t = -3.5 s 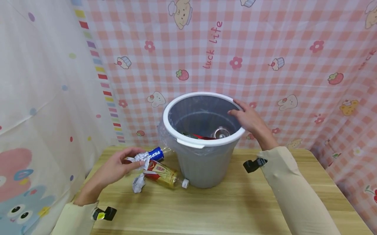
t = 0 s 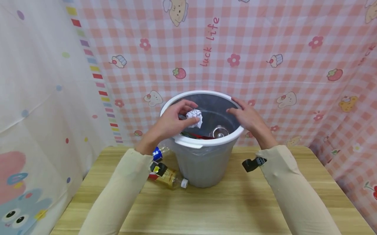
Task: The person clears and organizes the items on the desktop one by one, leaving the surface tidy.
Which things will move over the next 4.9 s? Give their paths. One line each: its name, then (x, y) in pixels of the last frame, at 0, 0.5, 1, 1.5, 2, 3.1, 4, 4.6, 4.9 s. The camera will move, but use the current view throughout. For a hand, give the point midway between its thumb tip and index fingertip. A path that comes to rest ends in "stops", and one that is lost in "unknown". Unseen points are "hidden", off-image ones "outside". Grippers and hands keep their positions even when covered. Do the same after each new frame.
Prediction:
crumpled white paper ball: (194, 118) (195, 119) (187, 125) (178, 132) stops
left hand: (197, 114) (197, 114) (197, 114) (185, 111) (168, 111) (148, 138) (142, 156) (142, 167) (141, 170)

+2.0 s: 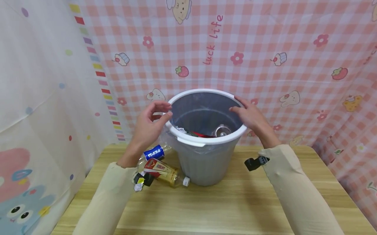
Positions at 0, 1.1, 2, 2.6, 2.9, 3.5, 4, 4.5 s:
left hand: (171, 110) (150, 136) (145, 154) (144, 164) (143, 168) (144, 171) stops

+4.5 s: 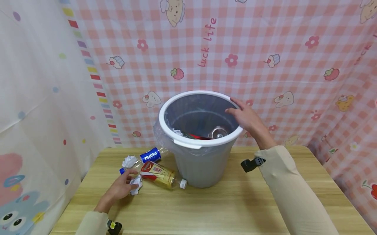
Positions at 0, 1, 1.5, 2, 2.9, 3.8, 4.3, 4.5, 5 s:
crumpled white paper ball: (135, 185) (133, 179) (132, 170) (133, 157) (144, 129) (160, 121) (168, 112) (173, 109) (186, 106)
left hand: (139, 176) (136, 172) (135, 163) (133, 150) (144, 123) (159, 114) (167, 106) (172, 104) (184, 101)

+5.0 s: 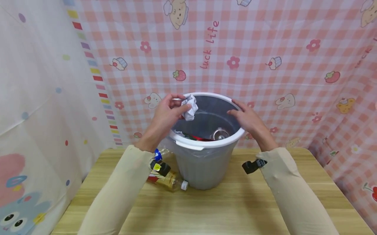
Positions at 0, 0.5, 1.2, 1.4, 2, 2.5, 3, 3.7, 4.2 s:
crumpled white paper ball: (189, 108) (190, 110) (193, 114) (201, 136) stops
left hand: (187, 103) (188, 106) (190, 106) (190, 106) (188, 105) (178, 104) (158, 108) (149, 134) (145, 151)

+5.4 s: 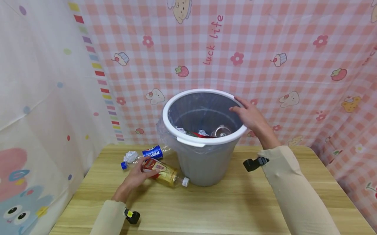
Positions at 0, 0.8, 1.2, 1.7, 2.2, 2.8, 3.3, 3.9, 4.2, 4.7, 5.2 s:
plastic bottle with gold and red label: (164, 173) (163, 173) (162, 176) (160, 176) (157, 173) (153, 171) (150, 166) (148, 159) (148, 155) (150, 138) (160, 123)
left hand: (155, 161) (154, 164) (155, 164) (153, 164) (149, 161) (146, 159) (141, 152) (138, 142) (137, 137) (137, 122) (145, 107)

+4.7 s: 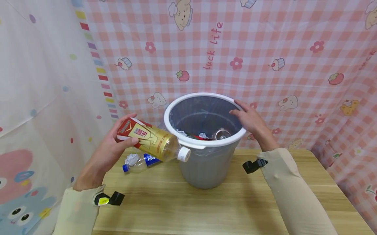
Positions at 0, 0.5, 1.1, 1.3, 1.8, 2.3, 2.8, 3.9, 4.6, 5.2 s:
plastic bottle with gold and red label: (153, 140) (163, 125) (177, 112) (181, 109) (189, 106) (193, 108) (194, 112) (197, 119) (197, 121) (199, 127)
left hand: (139, 124) (147, 110) (161, 99) (165, 96) (174, 94) (180, 96) (184, 100) (189, 105) stops

